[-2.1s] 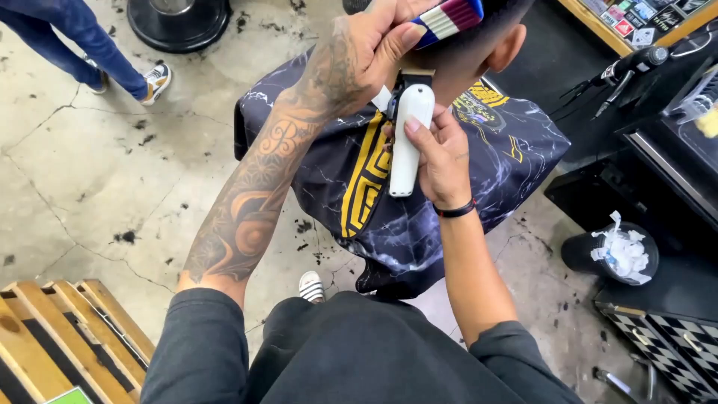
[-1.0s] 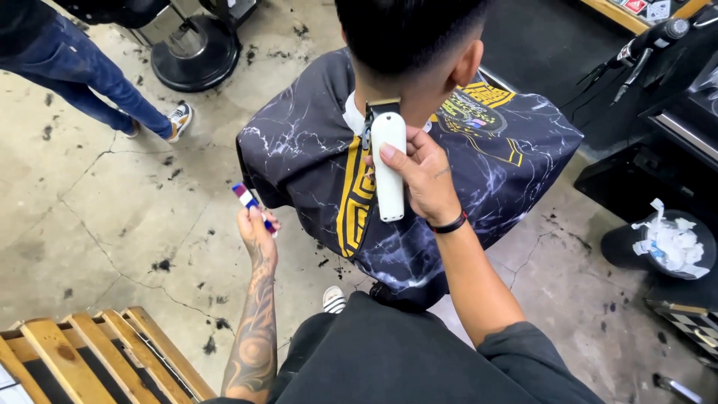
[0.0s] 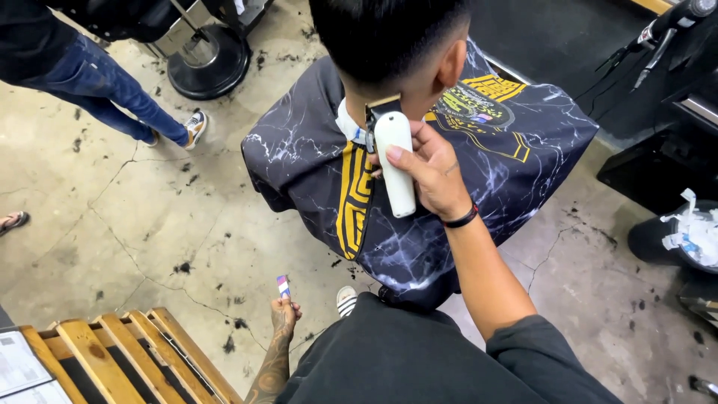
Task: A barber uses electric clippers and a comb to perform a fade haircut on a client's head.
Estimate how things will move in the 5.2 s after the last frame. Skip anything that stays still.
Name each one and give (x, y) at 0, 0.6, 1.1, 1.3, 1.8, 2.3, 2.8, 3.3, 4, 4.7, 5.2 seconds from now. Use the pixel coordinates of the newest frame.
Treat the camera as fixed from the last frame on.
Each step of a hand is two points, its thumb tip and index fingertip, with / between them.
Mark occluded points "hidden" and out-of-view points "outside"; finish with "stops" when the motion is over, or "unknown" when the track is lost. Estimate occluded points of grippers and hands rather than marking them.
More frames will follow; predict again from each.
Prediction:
white electric hair clippers: (394, 157) (399, 158) (402, 155) (403, 154) (389, 163) (397, 162) (426, 210) (446, 192) (430, 144) (409, 161) (395, 152)
small blue, red and white striped brush: (285, 291) (287, 286) (288, 288) (290, 289) (293, 289) (287, 287) (397, 99) (392, 137) (309, 198) (312, 219) (309, 228)
left hand: (283, 292)/(290, 298) (287, 286)/(295, 296) (289, 290)/(292, 297) (290, 291)/(295, 299) (295, 293)/(299, 299) (290, 288)/(295, 294) (382, 117)/(374, 104) (380, 140)/(365, 145) (302, 207)/(312, 216) (306, 226)/(314, 232) (303, 234)/(312, 242)
right hand: (389, 154)/(391, 132) (394, 156)/(394, 131) (397, 152)/(393, 124) (401, 150)/(396, 124) (377, 156)/(379, 136) (390, 153)/(388, 136) (435, 201)/(413, 183) (434, 190)/(447, 159) (424, 136)/(438, 115) (396, 150)/(420, 127) (386, 145)/(410, 119)

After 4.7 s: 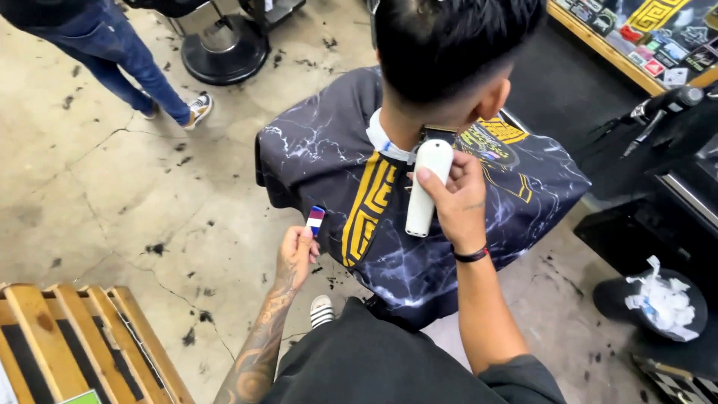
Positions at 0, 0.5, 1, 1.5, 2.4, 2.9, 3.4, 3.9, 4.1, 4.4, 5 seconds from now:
white electric hair clippers: (429, 183) (419, 172) (411, 195) (407, 179) (410, 170) (420, 178) (430, 175) (428, 176) (436, 176) (446, 174) (476, 221)
small blue, red and white striped brush: (314, 222) (310, 231) (304, 235) (301, 238) (301, 243) (300, 245) (307, 247) (314, 257) (317, 265) (320, 270) (347, 194)
left hand: (307, 228)/(314, 236) (303, 236)/(310, 246) (297, 242)/(305, 250) (295, 244)/(302, 253) (294, 249)/(301, 257) (292, 251)/(300, 259) (299, 252)/(306, 260) (309, 263)/(315, 271) (312, 273)/(318, 283) (317, 279)/(323, 287) (337, 203)/(344, 214)
right hand: (420, 171)/(444, 153) (413, 164)/(438, 144) (389, 186)/(401, 166) (394, 163)/(402, 151) (400, 154)/(406, 141) (413, 160)/(415, 149) (424, 161)/(427, 142) (419, 164)/(421, 145) (431, 164)/(425, 145) (443, 158)/(432, 145) (482, 195)/(458, 189)

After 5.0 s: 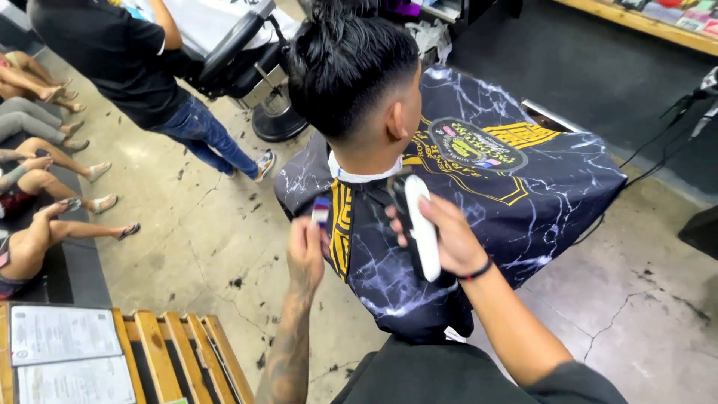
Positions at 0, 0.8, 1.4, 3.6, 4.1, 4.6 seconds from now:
white electric hair clippers: (418, 224) (502, 240) (381, 194) (371, 186) (379, 184) (406, 206)
small blue, red and white striped brush: (320, 214) (368, 157) (330, 298) hidden hidden (366, 372)
left hand: (309, 222)/(320, 231) (350, 162)/(352, 166) (332, 309)/(342, 309) unknown
right hand: (416, 200)/(400, 198) (485, 225)/(460, 221) (365, 201)/(364, 173) (359, 179)/(356, 163) (370, 173)/(363, 165) (381, 209)/(387, 198)

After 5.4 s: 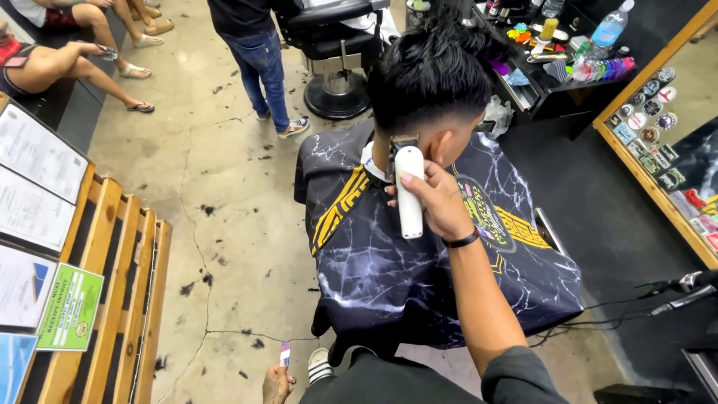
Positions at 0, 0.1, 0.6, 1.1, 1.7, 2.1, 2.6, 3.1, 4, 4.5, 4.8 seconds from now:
white electric hair clippers: (408, 187) (409, 186) (410, 183) (406, 188) (421, 186) (416, 191) (451, 259) (407, 197) (407, 187) (415, 186) (416, 183)
small blue, red and white striped brush: (285, 355) (283, 355) (280, 358) (278, 363) (278, 362) (285, 259) (395, 163) hidden hidden hidden hidden
left hand: (281, 356)/(287, 369) (279, 356)/(287, 370) (278, 359)/(283, 371) (275, 363)/(281, 375) (278, 365)/(280, 371) (279, 268)/(288, 277) (381, 164)/(375, 164) (408, 197)/(413, 183) (404, 201)/(406, 180) stops
right hand: (403, 177)/(405, 166) (404, 176)/(405, 166) (407, 172)/(404, 161) (404, 177)/(399, 167) (419, 171)/(411, 167) (415, 175)/(408, 165) (455, 254)/(441, 232) (407, 188)/(410, 175) (403, 176)/(410, 165) (413, 172)/(416, 163) (415, 170)/(417, 160)

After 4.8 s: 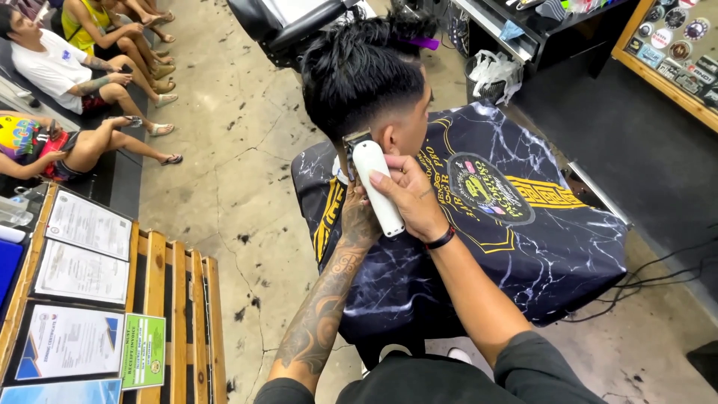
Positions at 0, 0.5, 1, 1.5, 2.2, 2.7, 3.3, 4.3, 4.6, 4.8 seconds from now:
white electric hair clippers: (377, 184) (383, 182) (390, 182) (429, 166) (416, 157) (423, 160) (535, 233) (519, 257) (453, 260) (400, 261)
small blue, red and white striped brush: hidden hidden hidden (399, 192) (396, 192) (395, 194) (389, 139) (347, 148) (315, 200) (279, 217)
left hand: (391, 202)/(385, 175) (391, 207)/(383, 179) (391, 209)/(387, 178) (397, 199)/(380, 193) (396, 198)/(379, 195) (394, 199)/(377, 197) (387, 159)/(374, 161) (332, 153)/(334, 157) (302, 205)/(305, 207) (269, 222)/(277, 227)
right hand: (369, 173)/(377, 160) (373, 169)/(379, 158) (383, 167)/(384, 159) (421, 173)/(441, 143) (413, 159)/(429, 128) (422, 155)/(431, 132) (542, 226)/(538, 213) (528, 250)/(521, 239) (472, 256)/(443, 239) (416, 248)/(393, 226)

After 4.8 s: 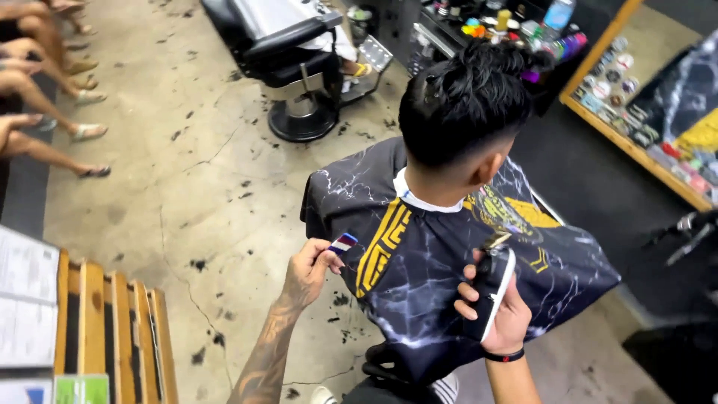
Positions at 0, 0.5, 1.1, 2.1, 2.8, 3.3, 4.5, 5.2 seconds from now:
white electric hair clippers: (491, 290) (468, 285) (391, 274) (395, 216) (391, 213) (391, 217) (394, 220) (390, 212)
small blue, red and white striped brush: (340, 245) (428, 205) (399, 47) (336, 140) (288, 178) (265, 230) (274, 242) (276, 242)
left hand: (331, 251)/(335, 256) (410, 201)/(411, 205) (413, 132)/(412, 61) (338, 159)/(347, 149) (297, 178)/(300, 183) (276, 236)/(274, 243) (279, 251)/(279, 253) (279, 251)/(279, 254)
right hand: (510, 275)/(477, 253) (495, 288)/(453, 260) (399, 287)/(397, 248) (396, 201)/(415, 201) (392, 196)/(408, 196) (393, 205)/(409, 201) (391, 209)/(418, 211) (386, 202)/(416, 208)

